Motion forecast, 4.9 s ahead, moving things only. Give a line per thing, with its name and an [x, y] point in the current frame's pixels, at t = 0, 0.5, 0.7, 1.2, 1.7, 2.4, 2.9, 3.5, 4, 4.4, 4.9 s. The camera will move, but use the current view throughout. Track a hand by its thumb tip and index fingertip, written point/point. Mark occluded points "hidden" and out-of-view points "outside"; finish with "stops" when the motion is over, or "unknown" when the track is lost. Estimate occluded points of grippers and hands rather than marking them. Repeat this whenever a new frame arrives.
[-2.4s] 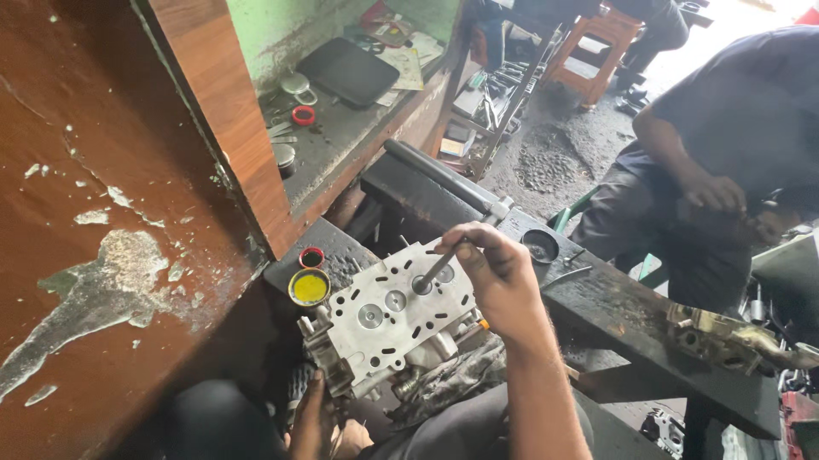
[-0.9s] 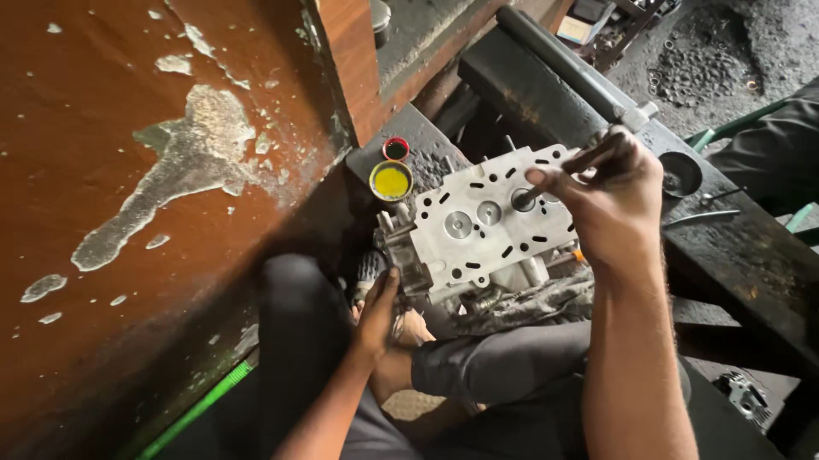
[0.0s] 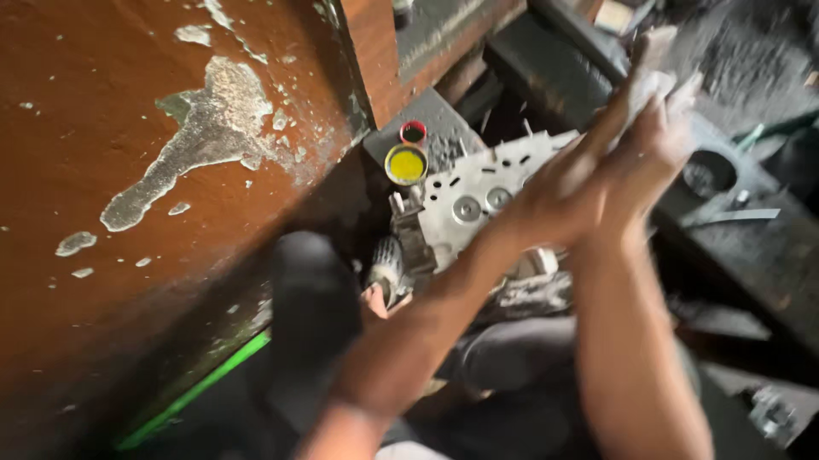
dark valve lapping stick: [587, 152] [591, 147] hidden hidden hidden [571, 165] [591, 150] [611, 135] [565, 161] [583, 170] [582, 168]
left hand: [622, 176]/[617, 100] [599, 188]/[585, 89] [583, 121]/[571, 37] [594, 106]/[577, 5] [635, 138]/[613, 54] [401, 167]/[428, 137] [644, 104]/[649, 65] [617, 182]/[595, 103] [366, 204]/[354, 176] [376, 205]/[395, 182] [382, 205]/[401, 195]
right hand: [654, 106]/[619, 63] [634, 99]/[607, 75] [643, 93]/[615, 72] [656, 84]/[624, 66] [671, 80]/[633, 63] [639, 72]/[632, 124] [663, 94]/[617, 96] [642, 125]/[657, 102] [646, 67]/[621, 133] [703, 100]/[643, 159] [692, 95]/[645, 142]

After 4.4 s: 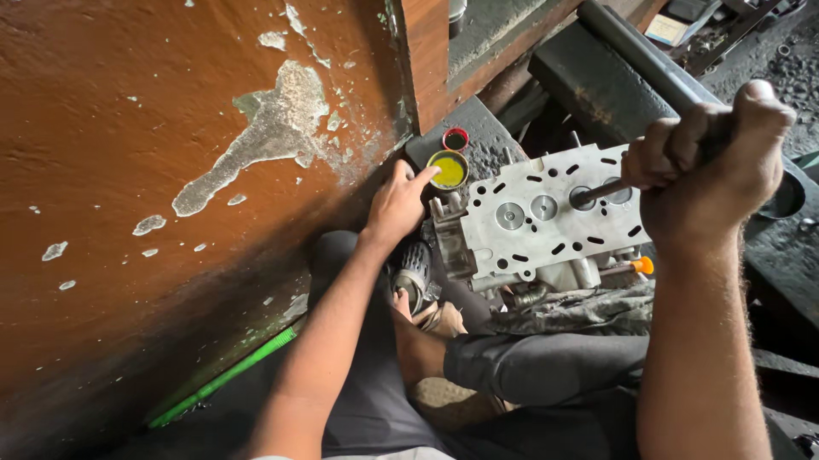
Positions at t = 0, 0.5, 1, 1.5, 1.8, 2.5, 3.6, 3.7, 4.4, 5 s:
dark valve lapping stick: [644, 172] [644, 170] [640, 175] [641, 175] [636, 179] [640, 163] [638, 160] [636, 156] [633, 163] [626, 163]
left hand: [415, 192]/[436, 171] [421, 192]/[441, 184] [423, 191]/[439, 186] [425, 191]/[439, 183] [430, 194]/[441, 187] [418, 192]/[436, 178] [525, 220]/[557, 182] [524, 222]/[554, 184] [528, 217]/[562, 178] [532, 220]/[560, 182]
right hand: [794, 107]/[712, 166] [782, 100]/[718, 148] [796, 104]/[716, 154] [779, 109]/[711, 161] [734, 108]/[702, 159] [756, 125]/[655, 147] [629, 156]/[668, 131] [630, 152]/[667, 136] [613, 153]/[659, 130] [620, 176]/[650, 132]

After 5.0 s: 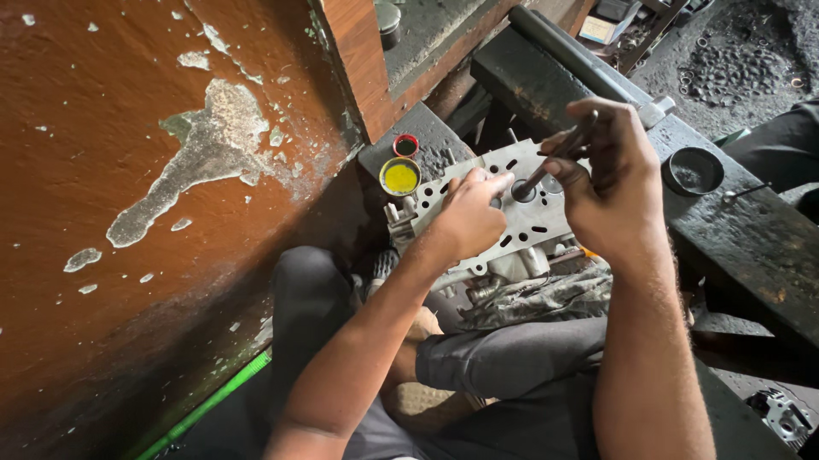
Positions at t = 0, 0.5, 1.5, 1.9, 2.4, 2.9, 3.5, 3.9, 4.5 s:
dark valve lapping stick: [558, 155] [556, 139] [556, 146] [557, 154] [575, 147] [572, 163] [557, 138] [560, 160] [565, 158]
left hand: [486, 218]/[509, 179] [481, 215]/[503, 176] [496, 310]/[483, 302] [491, 316]/[478, 310] [522, 201]/[503, 157] [661, 204]/[622, 76] [402, 182]/[423, 141] [383, 180]/[402, 158] [467, 181]/[478, 151]
right hand: [555, 168]/[575, 124] [546, 151]/[572, 130] [521, 154]/[574, 107] [605, 102]/[577, 153] [680, 63]/[611, 80] [720, 33]/[687, 16] [642, 99]/[595, 92] [596, 86]/[597, 143] [647, 71]/[584, 112]

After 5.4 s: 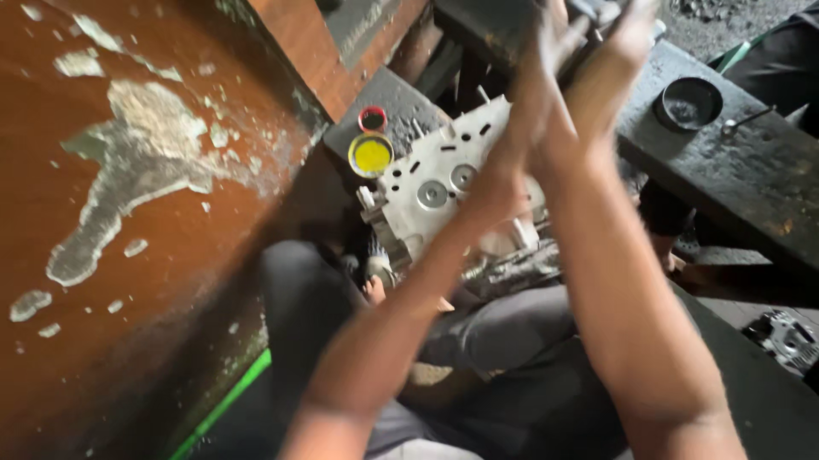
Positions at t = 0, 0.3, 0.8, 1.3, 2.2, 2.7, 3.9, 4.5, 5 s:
dark valve lapping stick: hidden hidden [530, 107] [533, 94] [558, 83] [523, 115] hidden [525, 109] [525, 105]
left hand: [592, 109]/[561, 14] [558, 171]/[533, 72] [298, 170]/[337, 133] [396, 156]/[422, 124] [510, 178]/[501, 104] [335, 168]/[352, 131] [575, 60]/[560, 18] [331, 172]/[352, 137] unknown

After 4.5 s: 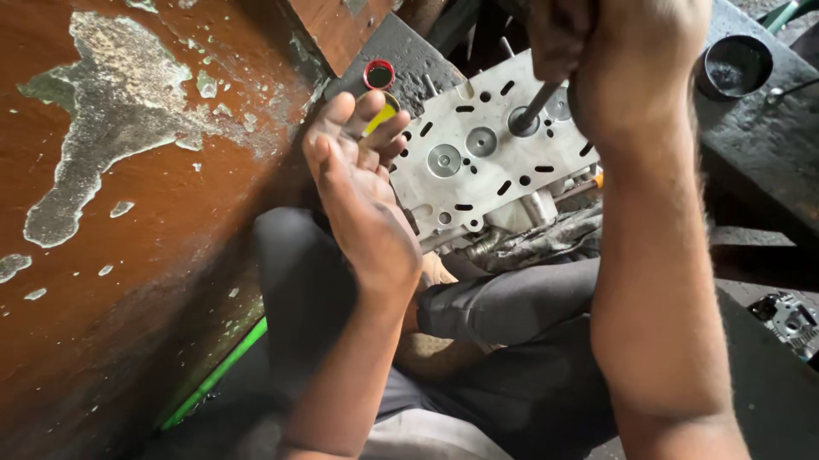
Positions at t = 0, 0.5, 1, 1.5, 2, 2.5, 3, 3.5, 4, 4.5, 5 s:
dark valve lapping stick: [559, 73] [561, 69] [562, 64] [564, 60] [560, 75] [558, 68] [583, 57] [560, 55] [553, 61] [573, 50] [562, 45]
right hand: outside/[574, 51] outside/[561, 6] outside [635, 44]/[632, 23] [590, 24]/[572, 32] outside/[566, 1] [618, 0]/[600, 36] outside/[590, 3] outside/[575, 3] [598, 13]/[584, 36] outside/[593, 3]

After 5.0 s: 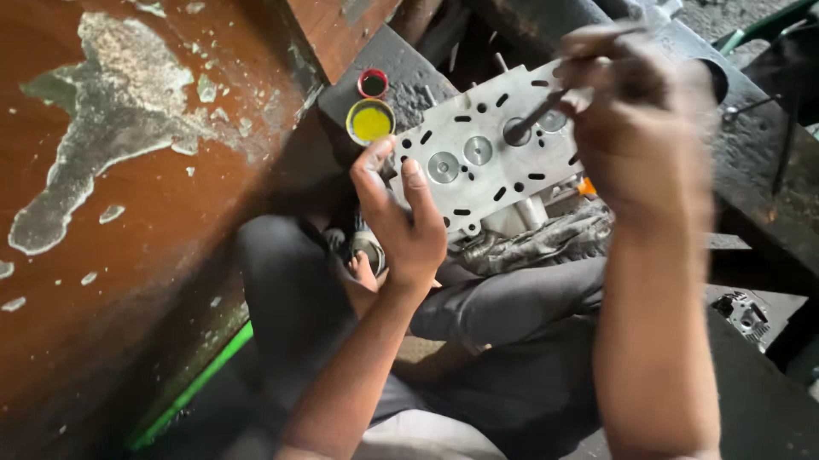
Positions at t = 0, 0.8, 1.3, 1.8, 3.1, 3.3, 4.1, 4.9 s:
dark valve lapping stick: [557, 98] [568, 102] [569, 110] [562, 122] [565, 108] stops
left hand: [411, 181]/[389, 160] [410, 184]/[390, 163] [335, 180]/[334, 145] [356, 165]/[364, 151] [357, 167]/[365, 161] stops
right hand: [603, 52]/[582, 65] [538, 130]/[568, 115] [550, 134]/[595, 81] [534, 132]/[595, 76] [550, 135]/[580, 88] [553, 137]/[581, 89] [554, 137]/[581, 94] [555, 140]/[582, 98]

